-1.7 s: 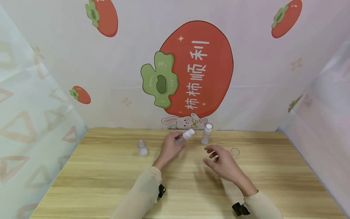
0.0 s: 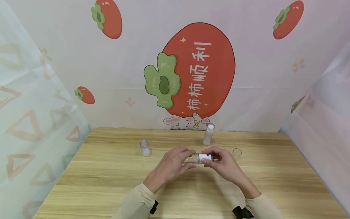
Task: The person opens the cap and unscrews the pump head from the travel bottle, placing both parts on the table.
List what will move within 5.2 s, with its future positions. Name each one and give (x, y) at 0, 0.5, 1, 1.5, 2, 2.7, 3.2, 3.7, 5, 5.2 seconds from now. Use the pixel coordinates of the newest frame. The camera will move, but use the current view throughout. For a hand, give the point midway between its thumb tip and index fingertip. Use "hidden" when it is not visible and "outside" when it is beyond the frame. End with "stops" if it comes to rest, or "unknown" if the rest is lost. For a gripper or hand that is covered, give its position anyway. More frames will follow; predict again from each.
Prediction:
clear plastic cap: (206, 158) (207, 159) (207, 159) (207, 158) (206, 158) (206, 157) (207, 158) (211, 157) (221, 155) (219, 155)
white pump head: (205, 158) (206, 159) (205, 159) (205, 158) (205, 159) (205, 157) (206, 158) (205, 158) (198, 155) (198, 155)
right hand: (198, 159) (200, 160) (200, 160) (200, 159) (199, 159) (199, 158) (200, 158) (204, 158) (213, 156) (211, 155)

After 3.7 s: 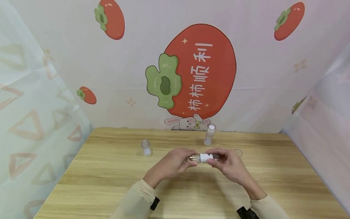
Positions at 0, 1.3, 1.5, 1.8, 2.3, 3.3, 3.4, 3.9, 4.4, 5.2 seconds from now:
clear travel bottle body: (192, 159) (185, 157) (186, 157) (186, 158) (186, 159) stops
clear plastic cap: (212, 158) (222, 155) (220, 155) (216, 156) (213, 154) (212, 155) (212, 155) (211, 155) (212, 156) hidden
white pump head: (206, 158) (199, 155) (199, 155) (200, 156) (200, 157) (199, 158) stops
left hand: (195, 162) (189, 158) (189, 158) (189, 159) (189, 160) (188, 161) stops
right hand: (205, 159) (214, 156) (212, 155) (209, 154) (208, 154) (206, 153) (206, 153) (207, 153) (207, 151) (202, 152)

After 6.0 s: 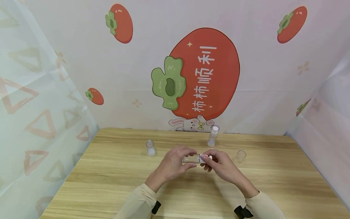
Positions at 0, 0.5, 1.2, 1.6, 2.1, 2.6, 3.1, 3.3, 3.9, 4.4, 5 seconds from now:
clear travel bottle body: (191, 159) (192, 161) (192, 161) (192, 160) (192, 161) (192, 161) (192, 163) (189, 162) (172, 157) (154, 153) (147, 154)
white pump head: (205, 159) (206, 160) (205, 160) (207, 159) (208, 160) (207, 160) (207, 161) (211, 158) (222, 154) (224, 157) (224, 162)
left hand: (194, 160) (195, 161) (195, 161) (195, 162) (196, 163) (196, 164) (195, 165) (194, 163) (174, 157) (155, 152) (146, 152)
right hand: (199, 160) (199, 162) (200, 160) (200, 162) (201, 158) (201, 162) (202, 162) (204, 159) (215, 154) (218, 157) (218, 161)

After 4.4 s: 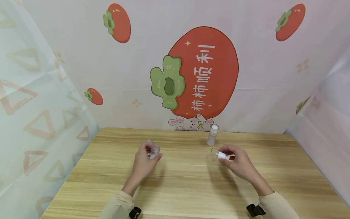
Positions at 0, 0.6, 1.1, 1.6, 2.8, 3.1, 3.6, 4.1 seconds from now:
clear travel bottle body: (154, 153) (147, 154) stops
white pump head: (223, 156) (224, 161) (223, 162) (221, 162) (221, 165) stops
left hand: (154, 151) (145, 152) (145, 153) (145, 153) (179, 147) (193, 140) (204, 136) (210, 136)
right hand: (217, 156) (218, 160) (218, 162) (217, 163) (219, 164) stops

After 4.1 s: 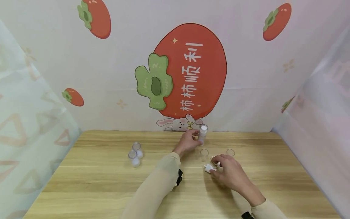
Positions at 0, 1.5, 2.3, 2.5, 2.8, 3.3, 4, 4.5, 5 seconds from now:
clear travel bottle body: (202, 139) (182, 143) (182, 160) (182, 160) (182, 162) (180, 165) (168, 164) stops
clear plastic cap: (203, 129) (192, 135) (197, 159) (197, 159) (197, 161) (197, 164) (204, 159) (205, 156) (195, 154)
white pump head: (203, 131) (191, 136) (196, 159) (196, 159) (195, 161) (194, 165) (182, 163) stops
left hand: (199, 137) (185, 143) (186, 160) (185, 161) (185, 164) (184, 169) (172, 167) stops
right hand: (209, 168) (202, 165) (192, 160) (190, 160) (190, 162) (189, 167) (198, 160) (197, 157) (189, 155)

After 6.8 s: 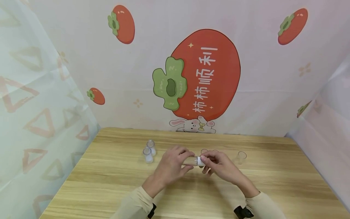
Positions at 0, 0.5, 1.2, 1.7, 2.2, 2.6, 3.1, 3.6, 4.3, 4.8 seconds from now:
clear travel bottle body: (189, 161) (191, 162) (190, 162) (191, 162) (190, 163) (189, 165) (189, 167) (187, 166) (159, 163) (157, 161)
white pump head: (202, 161) (204, 162) (204, 160) (205, 161) (206, 160) (206, 162) (206, 163) (209, 162) (217, 165) (218, 165)
left hand: (192, 163) (193, 163) (192, 164) (193, 163) (193, 165) (194, 166) (193, 169) (190, 169) (161, 164) (157, 161)
right hand: (198, 160) (197, 162) (197, 164) (198, 157) (198, 163) (199, 165) (199, 166) (202, 165) (209, 168) (209, 168)

